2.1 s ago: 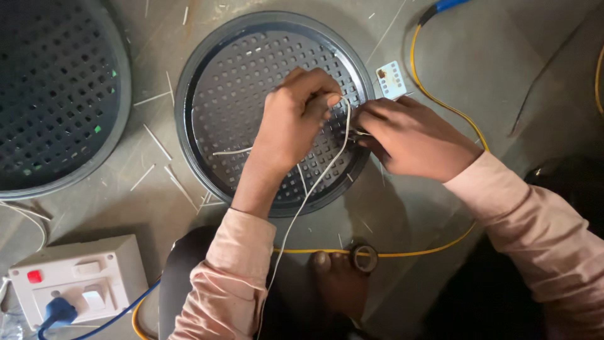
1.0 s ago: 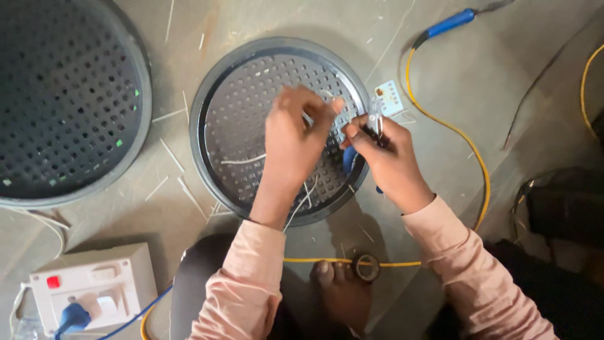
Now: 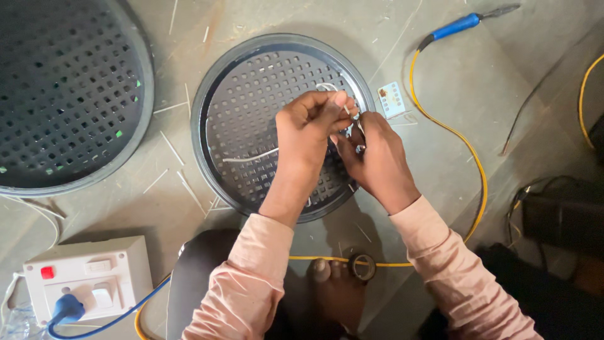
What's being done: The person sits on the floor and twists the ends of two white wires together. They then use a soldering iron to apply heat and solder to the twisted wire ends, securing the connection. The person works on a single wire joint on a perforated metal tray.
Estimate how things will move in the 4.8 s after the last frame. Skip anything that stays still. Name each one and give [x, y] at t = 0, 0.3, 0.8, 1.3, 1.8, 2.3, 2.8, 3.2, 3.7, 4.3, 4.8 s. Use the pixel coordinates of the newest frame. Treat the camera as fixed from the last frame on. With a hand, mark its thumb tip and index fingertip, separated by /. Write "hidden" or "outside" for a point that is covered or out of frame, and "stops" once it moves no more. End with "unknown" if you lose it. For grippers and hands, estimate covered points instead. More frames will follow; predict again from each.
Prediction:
blue-handled wire cutter: [359, 134] [360, 134] [361, 135] [364, 128] [373, 131] [363, 128] [369, 123] [373, 116] [378, 121] [474, 179] [534, 219]
long white wire: [326, 87] [328, 87] [330, 91] [332, 91] [332, 113] [337, 124] [328, 101] [333, 97] [335, 105] [334, 133] [284, 209]
left hand: [340, 99]/[346, 103] [343, 102]/[346, 104] [350, 107]/[353, 108] [348, 108]/[346, 109] [357, 127]/[338, 108] [369, 129]/[339, 122] [353, 106]/[342, 102] [346, 110]/[348, 107] [350, 114]/[350, 107] [387, 154]/[369, 161] [337, 297]/[321, 282]
right hand: [337, 139]/[359, 132] [335, 142]/[353, 125] [336, 139]/[358, 128] [342, 139]/[361, 136] [355, 139]/[372, 135] [352, 149]/[361, 137] [346, 138]/[361, 132] [356, 132]/[366, 122] [352, 136]/[366, 128] [391, 155]/[417, 165] [423, 169]/[447, 182]

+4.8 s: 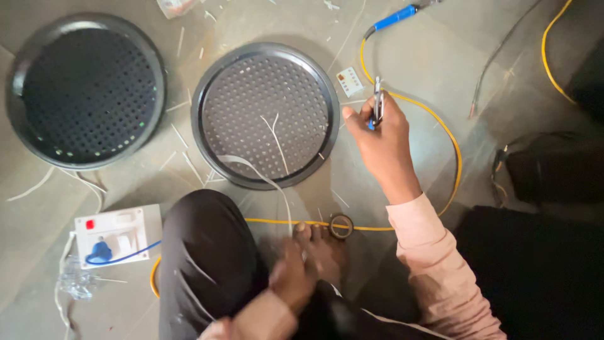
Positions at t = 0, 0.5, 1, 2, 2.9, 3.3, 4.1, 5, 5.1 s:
blue-handled wire cutter: [377, 106] [359, 133] [337, 158] [296, 114] stops
long white wire: [267, 179] [219, 249] [284, 278] hidden [221, 183] stops
short white wire with split end: [277, 142] [277, 142] [277, 142] [269, 129] [269, 121] [271, 120] [283, 130] [282, 132] [279, 129]
left hand: [314, 253]/[299, 241] [240, 315]/[247, 298] [263, 225]/[260, 212] [270, 126]/[273, 124] [278, 129]/[281, 128] [281, 128]/[287, 130] [286, 133]/[289, 129] stops
right hand: [347, 111]/[369, 120] [341, 137]/[358, 139] [323, 171]/[337, 149] [281, 122]/[284, 122] [290, 125]/[279, 117] [285, 128]/[285, 123] [303, 130]/[298, 139] [304, 133]/[297, 146] [296, 129]/[297, 124]

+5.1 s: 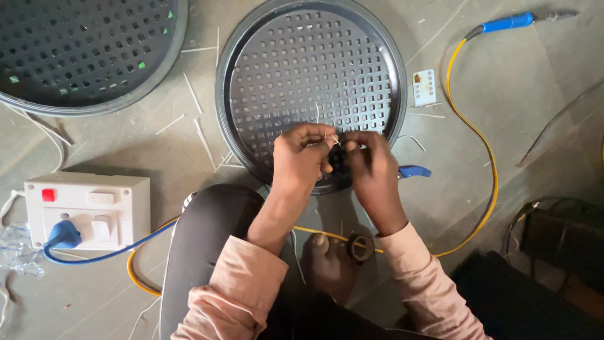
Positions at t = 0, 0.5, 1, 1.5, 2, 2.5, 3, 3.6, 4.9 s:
right hand: [352, 143]/[353, 136] [349, 149]/[341, 150] [345, 156]/[346, 151] [351, 148]/[354, 144] [342, 155]/[349, 152] [357, 144]/[355, 145] [346, 149]/[349, 149] [346, 153]/[351, 145] [347, 145]/[340, 160]

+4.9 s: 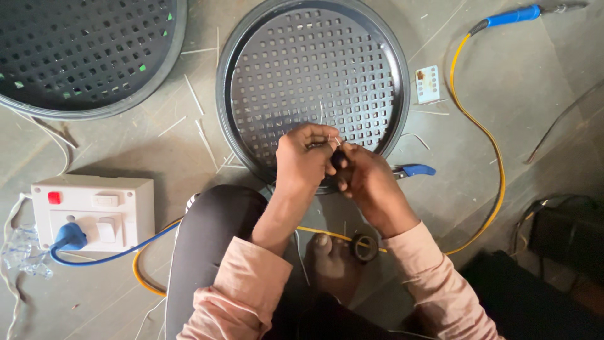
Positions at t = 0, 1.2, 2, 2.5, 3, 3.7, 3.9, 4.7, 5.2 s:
short white wire with split end: [335, 142] [339, 155] [348, 176] [348, 174] [346, 176] [344, 174] [343, 175] [335, 196] [349, 179]
left hand: [333, 141]/[334, 134] [336, 153]/[338, 144] [340, 160]/[342, 156] [346, 162]/[348, 157] [345, 159]/[347, 154] [349, 165]/[352, 160] [346, 165]/[350, 161] [338, 181]/[338, 183] [356, 179]/[359, 174]
right hand: [349, 146]/[341, 161] [350, 171]/[353, 165] [366, 175]/[362, 167] [360, 166]/[359, 164] [362, 171]/[364, 166] [354, 168]/[359, 169] [351, 167]/[356, 168] [366, 204]/[356, 193] [365, 183]/[375, 179]

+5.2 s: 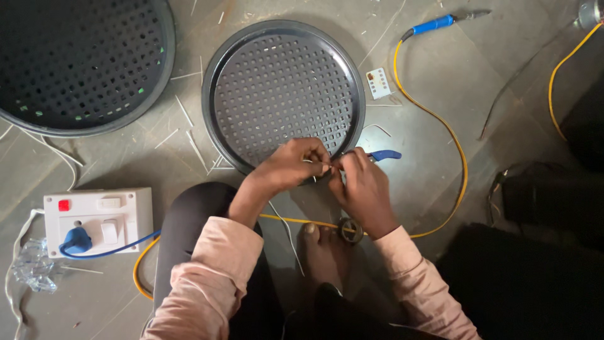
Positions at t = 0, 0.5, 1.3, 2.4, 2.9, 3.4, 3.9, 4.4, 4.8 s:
short white wire with split end: [319, 171] [321, 163] [319, 161] [320, 163] [320, 160] [319, 161] [320, 152] [319, 141] [314, 130]
left hand: [324, 169]/[326, 166] [321, 161]/[325, 154] [320, 158]/[324, 150] [318, 157]/[322, 151] [318, 158]/[323, 151] [319, 156]/[323, 148] [318, 146]/[322, 141] [319, 136]/[316, 131] [313, 122]/[306, 118]
right hand: [333, 173]/[340, 167] [334, 169]/[340, 159] [331, 168]/[336, 164] [339, 165]/[341, 160] [341, 157]/[337, 162] [340, 155]/[334, 160] [333, 152]/[336, 140] [351, 127]/[347, 124] [374, 91]/[389, 76]

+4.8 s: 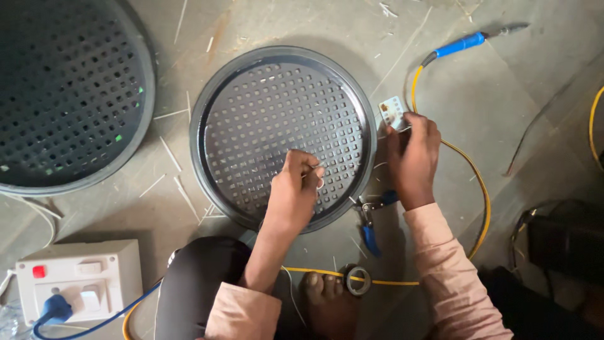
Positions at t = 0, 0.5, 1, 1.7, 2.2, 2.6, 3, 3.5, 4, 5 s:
short white wire with split end: [320, 178] [328, 185] [328, 190] [322, 185] [318, 183] [321, 184] [324, 189] [319, 185] stops
small white circuit board: [394, 113] [355, 161] [351, 174] [357, 176] [344, 180] [344, 181] [345, 178] [344, 183] stops
left hand: [318, 170]/[310, 165] [328, 177]/[325, 174] [326, 182]/[322, 182] [321, 180]/[316, 179] [321, 188]/[316, 185] [325, 188]/[315, 189] [329, 196]/[322, 193] [321, 189]/[316, 189] stops
right hand: [387, 130]/[404, 113] [349, 190]/[377, 166] [345, 208]/[375, 185] [354, 212]/[380, 192] [352, 216]/[374, 199] [350, 220]/[372, 202] [351, 219]/[374, 202] [347, 223]/[369, 207] [345, 223]/[368, 206] [342, 228]/[365, 208]

